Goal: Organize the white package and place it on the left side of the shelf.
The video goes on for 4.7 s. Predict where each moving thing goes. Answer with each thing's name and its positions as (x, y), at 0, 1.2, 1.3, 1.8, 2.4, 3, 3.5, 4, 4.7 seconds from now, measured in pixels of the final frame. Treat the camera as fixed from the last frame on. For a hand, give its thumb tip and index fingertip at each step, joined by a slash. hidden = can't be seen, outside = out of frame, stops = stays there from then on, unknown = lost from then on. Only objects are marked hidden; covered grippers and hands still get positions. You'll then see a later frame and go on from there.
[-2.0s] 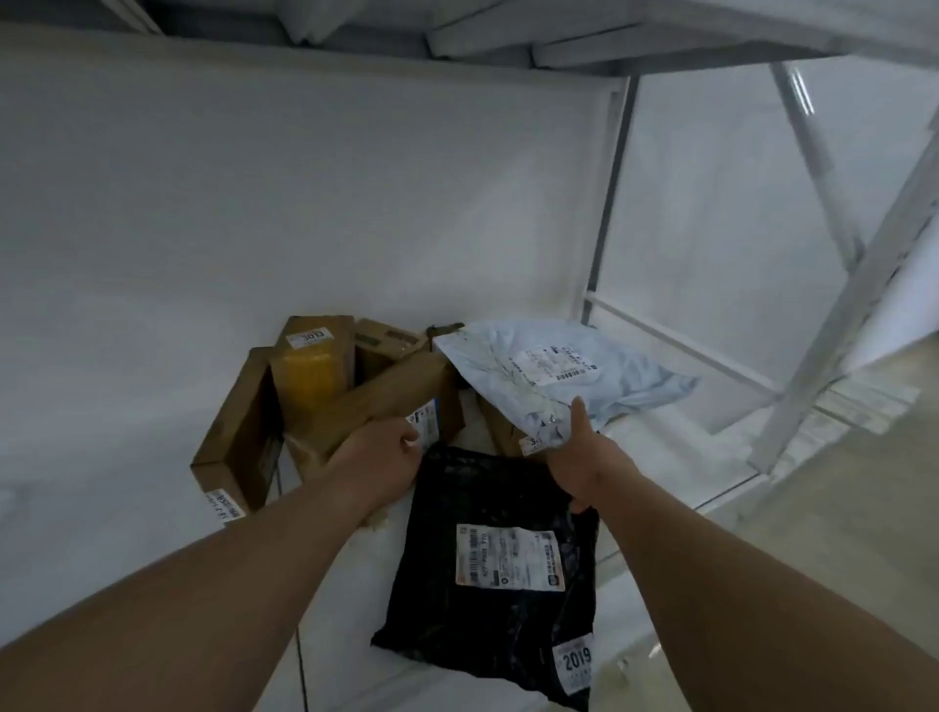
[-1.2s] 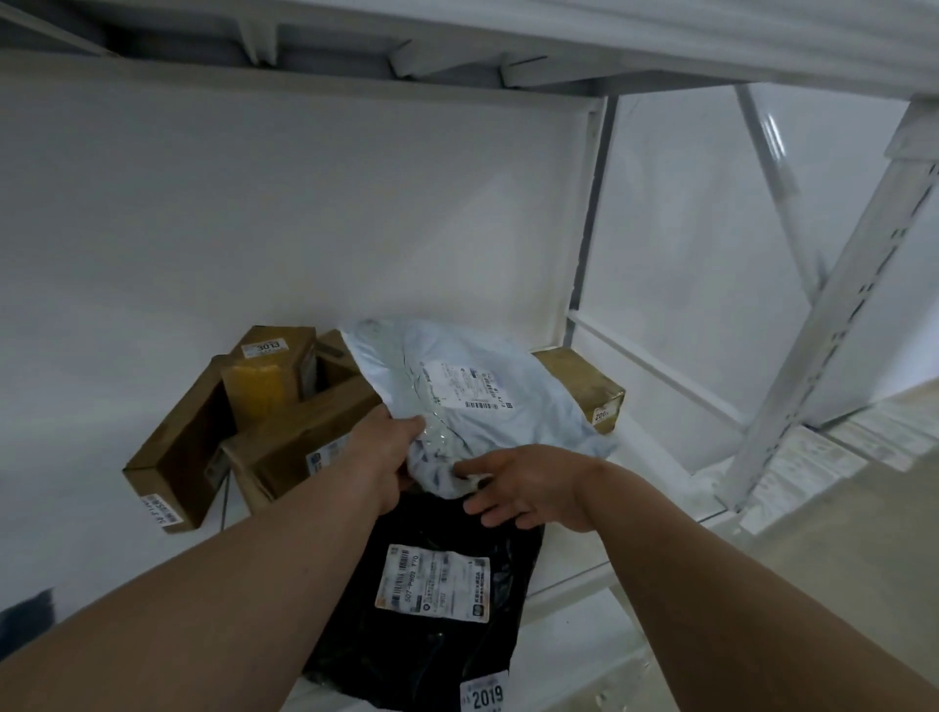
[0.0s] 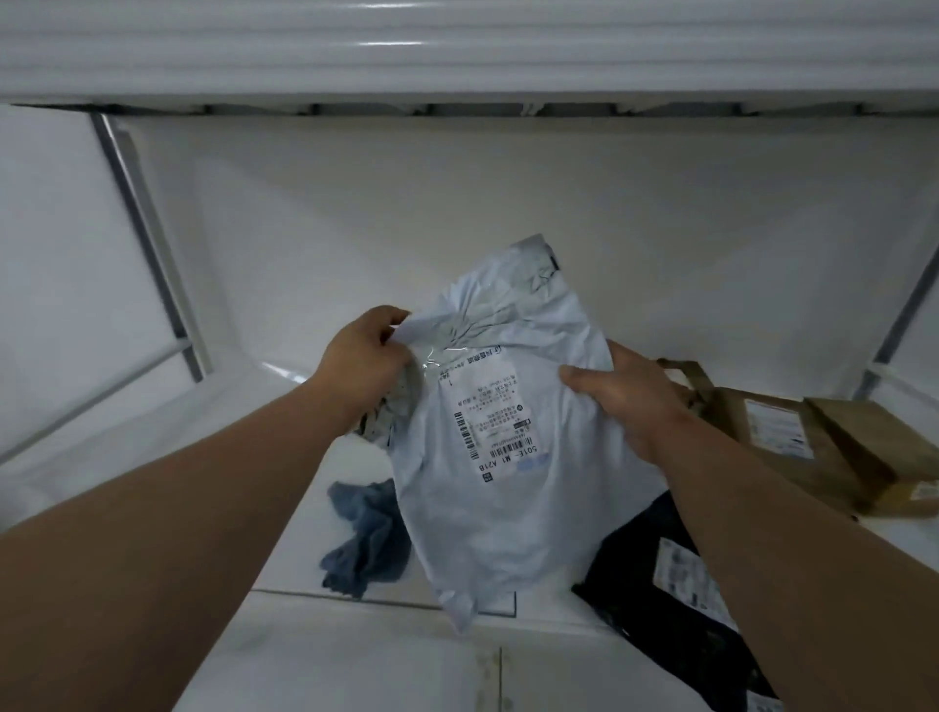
white plastic mailer: (499, 433) (381, 419) (389, 418) (386, 423) (397, 433) (366, 350) (324, 420) (345, 399) (337, 393)
translucent white plastic tray: (227, 426) (227, 426) (227, 426) (227, 426) (227, 426) (227, 426) (227, 426) (227, 426) (170, 450)
left hand: (398, 348)/(411, 330) (295, 356)/(307, 370) (298, 358)/(311, 371) (328, 354)/(343, 348) (390, 326)/(370, 290) (302, 365)/(321, 377) (258, 378)/(272, 379) (223, 448)/(218, 449) (253, 489)/(265, 467)
right hand: (556, 368)/(563, 351) (471, 381)/(476, 374) (482, 377)/(488, 374) (501, 366)/(541, 322) (438, 346)/(456, 339) (455, 345)/(444, 348) (366, 388)/(404, 373) (393, 361)/(431, 342) (369, 363)/(398, 352)

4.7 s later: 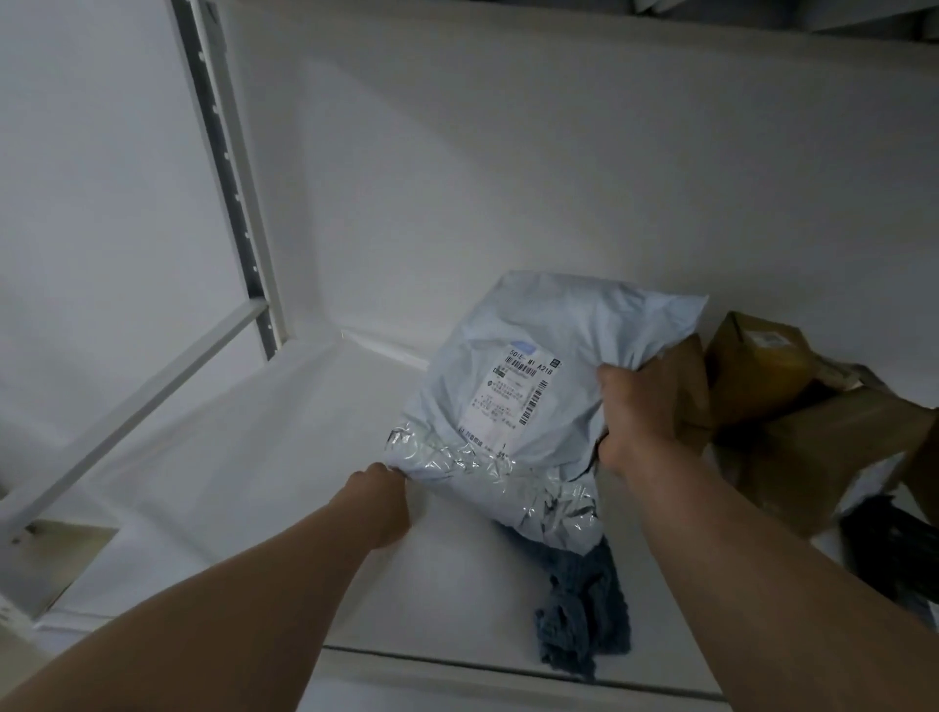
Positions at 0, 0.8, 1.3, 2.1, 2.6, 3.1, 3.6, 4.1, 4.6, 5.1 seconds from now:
white plastic mailer: (528, 399) (506, 417) (466, 427) (435, 407) (438, 406) (349, 404) (263, 407) (278, 408) stops
translucent white plastic tray: (293, 455) (325, 449) (342, 439) (315, 432) (286, 392) stops
left hand: (401, 510)/(400, 475) (404, 540)/(434, 514) (338, 515)/(377, 499) (298, 518)/(330, 495) (337, 427)/(324, 451) (258, 413)/(246, 428) (201, 407)/(218, 392) (233, 447)/(236, 406) (230, 452)/(232, 434) (272, 431)/(287, 400)
right hand: (590, 366)/(610, 349) (584, 379)/(599, 369) (551, 386)/(566, 372) (518, 366)/(530, 351) (505, 349)/(512, 329) (438, 419)/(454, 382) (367, 446)/(407, 380) (381, 469)/(404, 424) (398, 456)/(400, 460) (383, 470)/(383, 453)

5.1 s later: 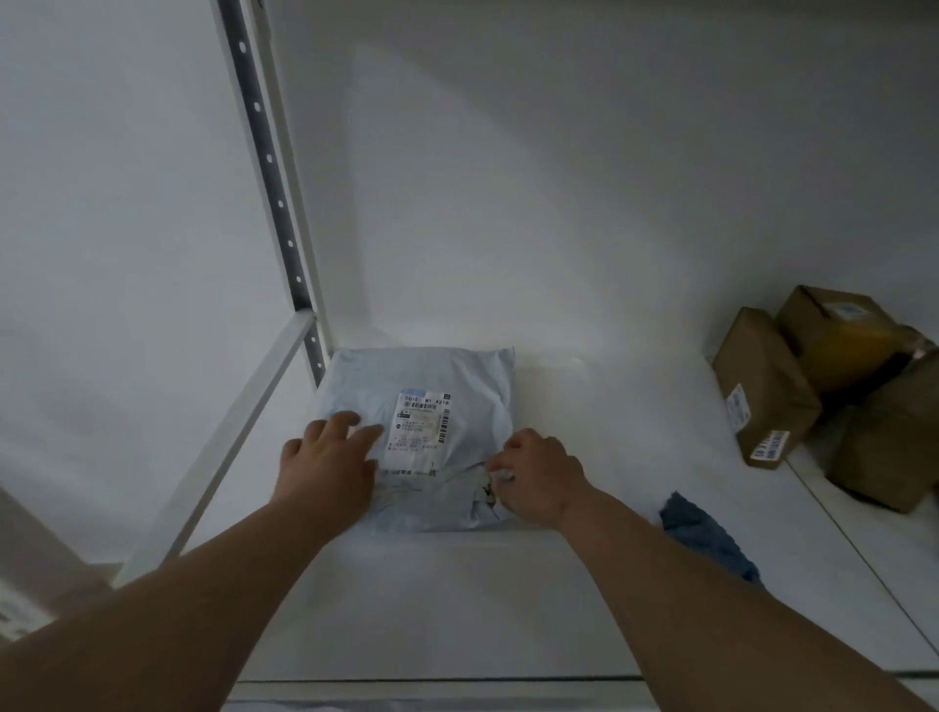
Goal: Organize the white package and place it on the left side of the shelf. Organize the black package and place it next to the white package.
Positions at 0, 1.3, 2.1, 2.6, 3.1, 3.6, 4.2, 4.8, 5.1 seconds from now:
white plastic mailer: (418, 436) (390, 429) stops
black plastic mailer: outside outside outside outside outside outside (910, 435) (876, 419) (861, 482)
left hand: (375, 456)/(380, 419) (876, 521)/(859, 501) outside outside outside outside outside outside outside
right hand: (494, 483)/(484, 464) outside outside outside outside outside outside outside outside

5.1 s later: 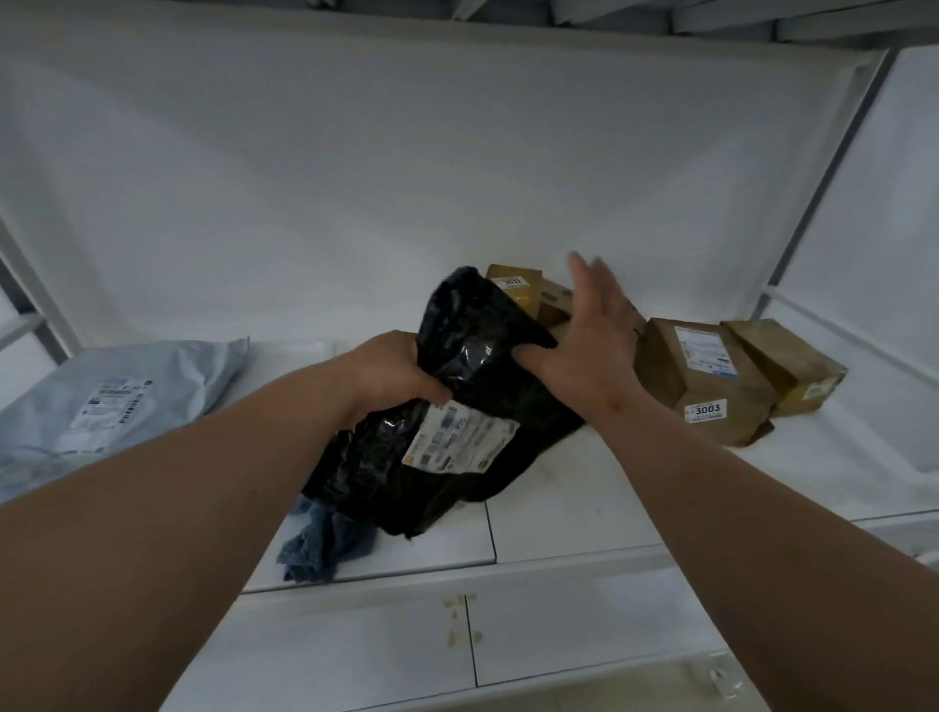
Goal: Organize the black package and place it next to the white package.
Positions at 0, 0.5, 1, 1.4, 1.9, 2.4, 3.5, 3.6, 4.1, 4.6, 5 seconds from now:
black plastic mailer: (448, 418) (482, 395) (468, 396) (435, 412) (328, 448) (293, 419) (253, 386) (256, 388) (256, 394) (249, 390) (223, 386)
left hand: (449, 403)/(454, 382) (382, 303)/(348, 320) (390, 394)/(395, 376) (350, 430)/(354, 419) (211, 452)/(206, 418) (158, 425)/(161, 372) (192, 411)/(203, 373) (192, 418)/(208, 390) (191, 423)/(199, 395) (238, 395)/(239, 392) (319, 392)/(329, 345)
right hand: (514, 348)/(571, 255) (550, 347)/(542, 333) (537, 382)/(525, 362) (496, 388)/(508, 365) (384, 455)/(362, 405) (348, 410)/(341, 391) (267, 422)/(288, 389) (264, 433)/(283, 400) (260, 426)/(285, 402) (303, 399)/(317, 411) (403, 395)/(393, 365)

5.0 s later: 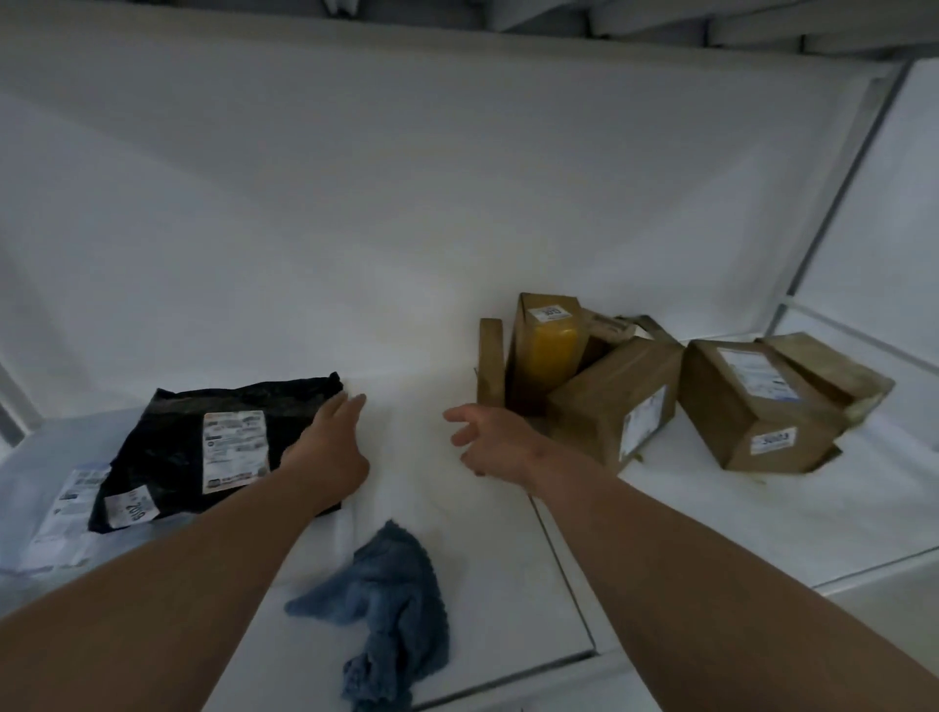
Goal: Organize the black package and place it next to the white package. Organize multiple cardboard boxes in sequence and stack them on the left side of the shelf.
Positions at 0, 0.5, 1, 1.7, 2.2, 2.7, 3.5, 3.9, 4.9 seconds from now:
flat stained cardboard box: (491, 367) (491, 367) (497, 374) (479, 390) (447, 362) (451, 380) (474, 388) (470, 383) (409, 422)
left hand: (358, 461)/(362, 401) (527, 425)/(503, 353) (527, 407)/(504, 360) (492, 405)/(484, 415) (427, 408)/(434, 402) (422, 410)/(426, 417) (457, 445)/(463, 432) (464, 419)/(466, 416) (356, 445)/(365, 447)
right hand: (466, 460)/(445, 422) (635, 429)/(616, 399) (652, 395)/(638, 363) (641, 384)/(628, 369) (547, 367)/(539, 367) (503, 387)/(495, 395) (543, 417)/(529, 405) (569, 449)/(560, 399) (460, 424)/(452, 430)

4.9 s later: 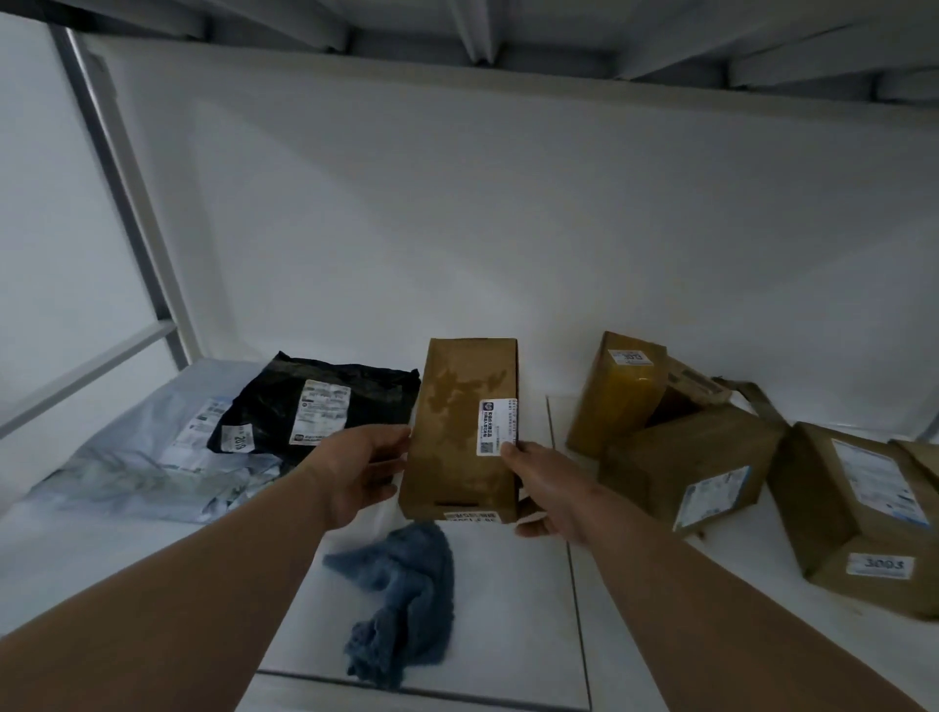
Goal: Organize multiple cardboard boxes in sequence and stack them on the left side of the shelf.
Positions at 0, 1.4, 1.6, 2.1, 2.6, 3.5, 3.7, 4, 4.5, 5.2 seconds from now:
flat stained cardboard box: (464, 429) (355, 418) stops
long cardboard box with blue-edged label: (693, 470) (693, 470) (693, 470) (693, 470) (693, 470) (698, 489) (675, 485) (647, 459) (584, 423) (517, 419)
left hand: (408, 435)/(416, 439) (320, 425)/(316, 413) (326, 436)/(321, 419) (338, 414)/(334, 416) (423, 428)/(434, 399) (695, 510)/(664, 459) (677, 488)/(635, 458) (600, 461)/(595, 470) (523, 457)/(519, 454) (467, 402)/(495, 447)
right hand: (503, 442)/(498, 447) (360, 432)/(382, 407) (353, 449)/(371, 426) (365, 443)/(383, 430) (527, 422)/(519, 388) (689, 475)/(652, 439) (713, 466)/(692, 433) (723, 442)/(741, 428) (649, 398)/(633, 408) (583, 402)/(567, 391)

